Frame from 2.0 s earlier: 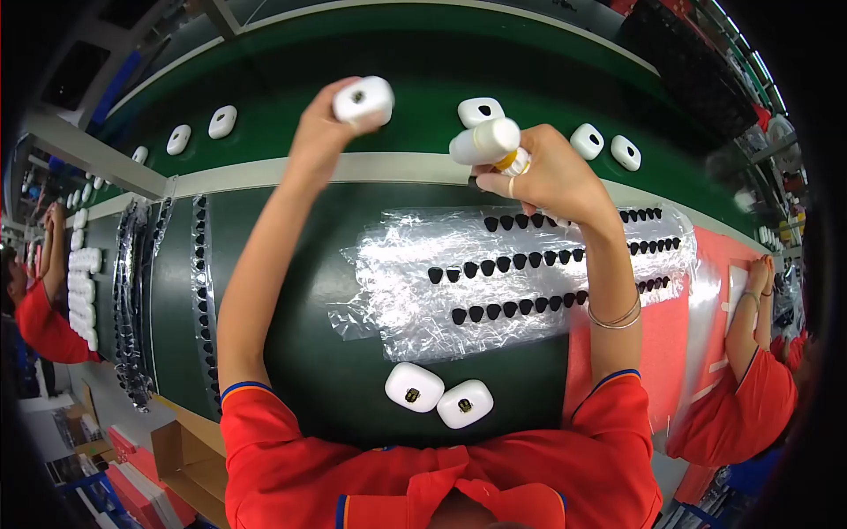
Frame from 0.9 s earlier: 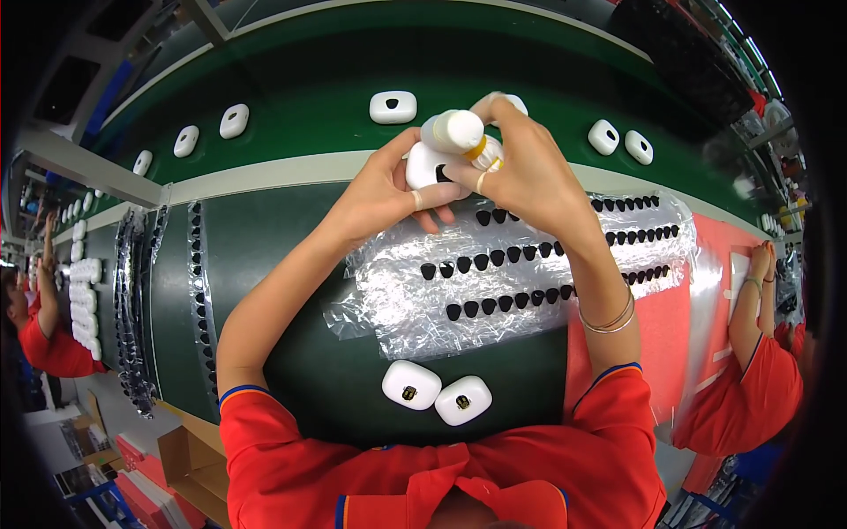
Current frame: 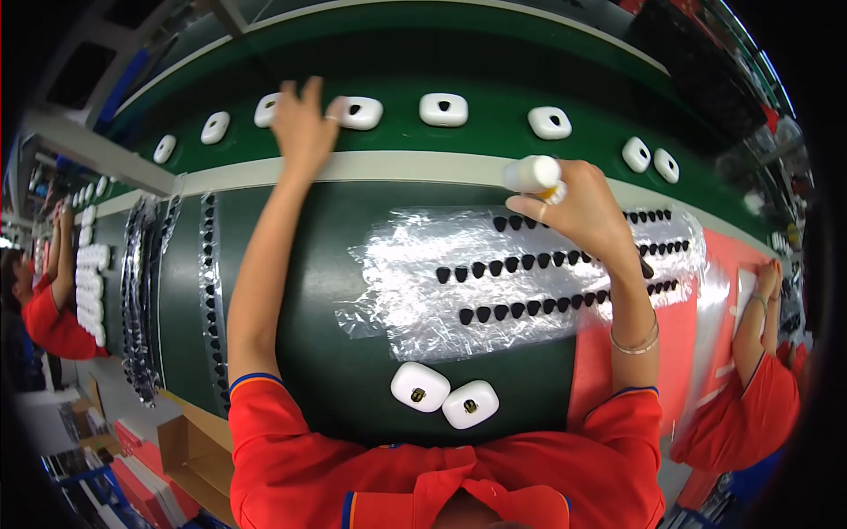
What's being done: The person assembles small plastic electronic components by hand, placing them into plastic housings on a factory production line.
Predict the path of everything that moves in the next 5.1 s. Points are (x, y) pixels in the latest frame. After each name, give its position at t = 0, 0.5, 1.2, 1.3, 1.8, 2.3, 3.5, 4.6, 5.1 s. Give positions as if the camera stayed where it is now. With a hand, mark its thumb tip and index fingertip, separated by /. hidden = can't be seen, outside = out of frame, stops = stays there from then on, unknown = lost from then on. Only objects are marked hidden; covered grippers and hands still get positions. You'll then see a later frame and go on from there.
glue bottle with yellow band: (535, 175) (505, 191) (513, 182) (512, 180) (521, 173) (516, 191) (505, 194) (540, 170) (541, 161)
white earbud case: (269, 110) (325, 84) (493, 203) (486, 199) (454, 164) (427, 117) stops
white earbud case: (470, 405) (470, 405) (470, 405) (470, 405) (470, 405) (470, 405) (478, 216) (434, 121) (434, 121)
white earbud case: (214, 127) (214, 127) (214, 127) (214, 127) (214, 127) (214, 127) (214, 127) (313, 105) (396, 103)
left hand: (339, 101)/(313, 78) (329, 90)/(318, 73) (502, 235)/(500, 172) (498, 229)/(495, 175) (467, 187)/(457, 148) (473, 246)/(493, 191) (491, 253)/(494, 193) (327, 103)/(296, 79) (410, 127)/(393, 82)
right hand: (519, 207)/(534, 188) (503, 217)/(516, 204) (507, 207)/(509, 185) (505, 211)/(505, 179) (501, 205)/(514, 162) (524, 217)/(533, 209) (506, 222)/(505, 196) (530, 202)/(543, 182) (538, 202)/(536, 185)

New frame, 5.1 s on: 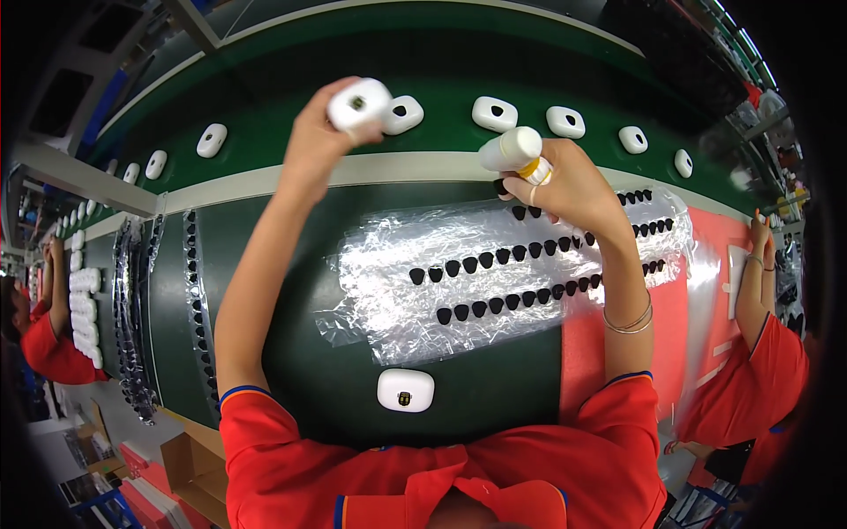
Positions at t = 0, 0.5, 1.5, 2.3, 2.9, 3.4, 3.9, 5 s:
glue bottle with yellow band: (513, 149) (493, 166) (528, 151) (515, 157) (479, 163) (531, 147) (542, 157) (504, 174)
white earbud case: (359, 104) (459, 193) (322, 119) (534, 121) stops
white earbud case: (212, 140) (212, 140) (212, 140) (436, 158) (447, 189) (390, 122) (442, 114) (442, 114)
white earbud case: (405, 390) (405, 390) (405, 390) (405, 390) (405, 390) (405, 390) (405, 390) (459, 200)
left hand: (379, 127)/(362, 83) (476, 221)/(474, 164) (322, 120)/(300, 102) (449, 192)/(441, 130) (471, 215)/(463, 164) (407, 135)/(385, 104) (362, 152)/(349, 107) (484, 232)/(482, 167)
right hand: (512, 190)/(511, 174) (488, 199)/(486, 172) (507, 180)/(515, 158) (499, 189)/(493, 161) (482, 184)/(490, 131) (507, 186)/(519, 147) (540, 191)/(548, 182) (484, 202)/(489, 165)

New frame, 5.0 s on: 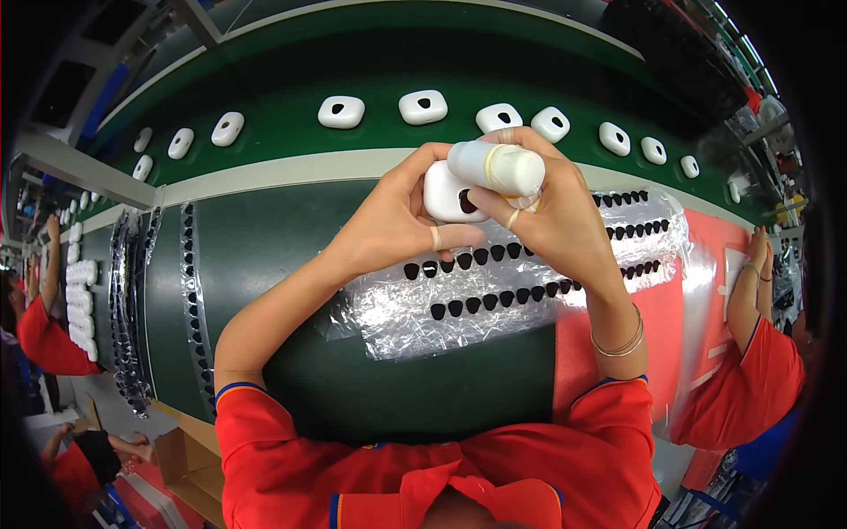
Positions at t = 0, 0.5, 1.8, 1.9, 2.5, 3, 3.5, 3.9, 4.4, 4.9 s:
glue bottle with yellow band: (498, 168) (458, 177) (507, 176) (505, 178) (505, 198) (557, 148) (548, 173) (534, 160) (503, 189) (492, 208)
white earbud case: (453, 192) (415, 180) (370, 113) stops
white earbud case: (228, 128) (228, 128) (471, 199) (472, 201) (440, 185) (322, 111) stops
white earbud case: (180, 143) (180, 143) (180, 143) (180, 143) (180, 143) (180, 143) (241, 119) (452, 143) (489, 196) (471, 194)
left hand: (478, 225)/(477, 161) (448, 205)/(446, 162) (466, 231)/(472, 167) (469, 234)/(474, 169) (463, 221)/(462, 166) (339, 118)/(316, 94) (255, 125)/(228, 112) (433, 182)/(427, 123) (480, 239)/(479, 175) (476, 242)/(478, 184)
right hand: (478, 196)/(483, 160) (450, 204)/(451, 156) (494, 204)/(496, 170) (492, 207)/(494, 173) (475, 226)/(480, 163) (532, 179)/(544, 141) (554, 204)/(569, 196) (512, 194)/(514, 173) (489, 218)/(493, 187) (499, 226)/(491, 203)

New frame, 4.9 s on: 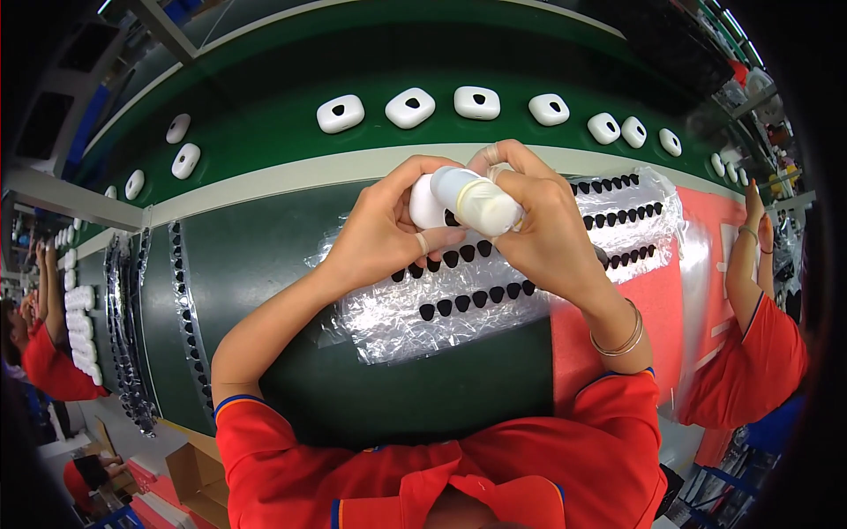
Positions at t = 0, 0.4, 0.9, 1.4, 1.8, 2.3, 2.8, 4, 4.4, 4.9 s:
glue bottle with yellow band: (476, 201) (467, 195) (483, 162) (564, 144) (560, 139) (469, 194) (480, 176) (572, 149) (525, 129) (488, 170)
white earbud case: (434, 201) (427, 202) (398, 177) (323, 113) stops
white earbud case: (185, 160) (185, 160) (185, 160) (238, 124) (262, 111) (441, 214) (422, 192) (360, 105) stops
white earbud case: (177, 127) (177, 127) (177, 127) (177, 127) (177, 127) (177, 127) (177, 127) (265, 89) (448, 176) (452, 194)
left hand: (463, 238)/(460, 177) (457, 235)/(457, 177) (424, 193)/(415, 143) (247, 127)/(214, 108) (284, 121)/(263, 100) (465, 245)/(455, 182) (452, 222)/(449, 171) (290, 74)/(263, 73) (459, 201)/(449, 145) (478, 224)/(471, 166)
right hand: (485, 219)/(475, 196) (472, 214)/(470, 163) (479, 195)/(474, 147) (561, 175)/(571, 165) (558, 178)/(563, 167) (472, 221)/(471, 192) (469, 214)/(469, 150) (574, 180)/(582, 172) (513, 162)/(511, 145) (485, 200)/(484, 170)

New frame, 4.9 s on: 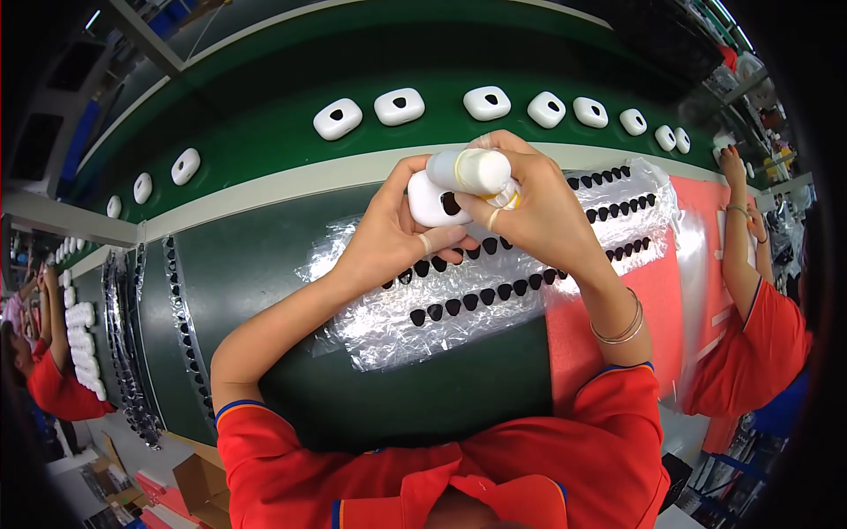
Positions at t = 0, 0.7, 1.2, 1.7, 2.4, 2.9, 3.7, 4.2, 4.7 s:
glue bottle with yellow band: (471, 172) (503, 141) (571, 139) (540, 122) (472, 181) (494, 172) (592, 112) (578, 145) (472, 175)
white earbud case: (437, 198) (375, 135) (470, 106) stops
white earbud case: (185, 165) (185, 165) (185, 165) (358, 120) (435, 201) (423, 186) (402, 110) stops
white earbud case: (143, 188) (143, 188) (143, 188) (143, 188) (143, 188) (143, 188) (143, 188) (235, 114) (431, 205)
left hand: (463, 228)/(454, 169) (395, 150)/(371, 115) (216, 161)/(203, 130) (361, 153)/(350, 101) (451, 233)/(451, 166) (447, 213)/(438, 158) (266, 117)/(239, 101) (244, 118)/(230, 105) (456, 237)/(445, 172)
right hand: (469, 203)/(468, 172) (489, 175)/(489, 121) (573, 175)/(586, 167) (534, 157)/(533, 141) (477, 207)/(467, 178) (460, 213)/(461, 145) (572, 136)/(581, 126) (585, 171)/(594, 172) (463, 203)/(462, 168)

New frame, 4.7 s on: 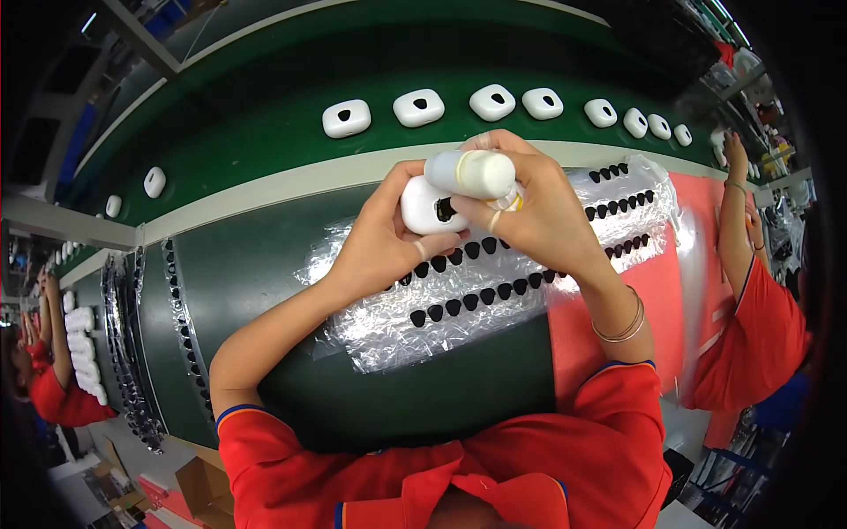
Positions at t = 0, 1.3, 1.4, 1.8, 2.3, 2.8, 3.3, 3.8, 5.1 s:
glue bottle with yellow band: (472, 173) (591, 146) (602, 145) (581, 110) (491, 149) (468, 174) (492, 148) (612, 133) (522, 118)
white earbud case: (431, 205) (302, 126) (326, 121) stops
white earbud case: (155, 181) (155, 181) (155, 181) (172, 159) (452, 179) (429, 193) (414, 178) (315, 115) (360, 101)
white earbud case: (114, 205) (114, 205) (114, 205) (114, 205) (114, 205) (114, 205) (114, 205) (114, 205) (409, 126)
left hand: (456, 236)/(444, 170) (298, 122)/(279, 105) (282, 115)/(255, 101) (211, 147)/(176, 142) (457, 216)/(458, 150) (464, 222)/(455, 165) (448, 208)/(442, 161) (309, 126)/(290, 102) (407, 157)/(388, 121)
right hand: (463, 202)/(462, 166) (593, 175)/(601, 168) (610, 171)/(615, 171) (571, 136)/(576, 126) (482, 180)/(479, 151) (471, 200)/(470, 154) (486, 185)/(480, 134) (606, 162)/(614, 157) (511, 157)/(510, 138)

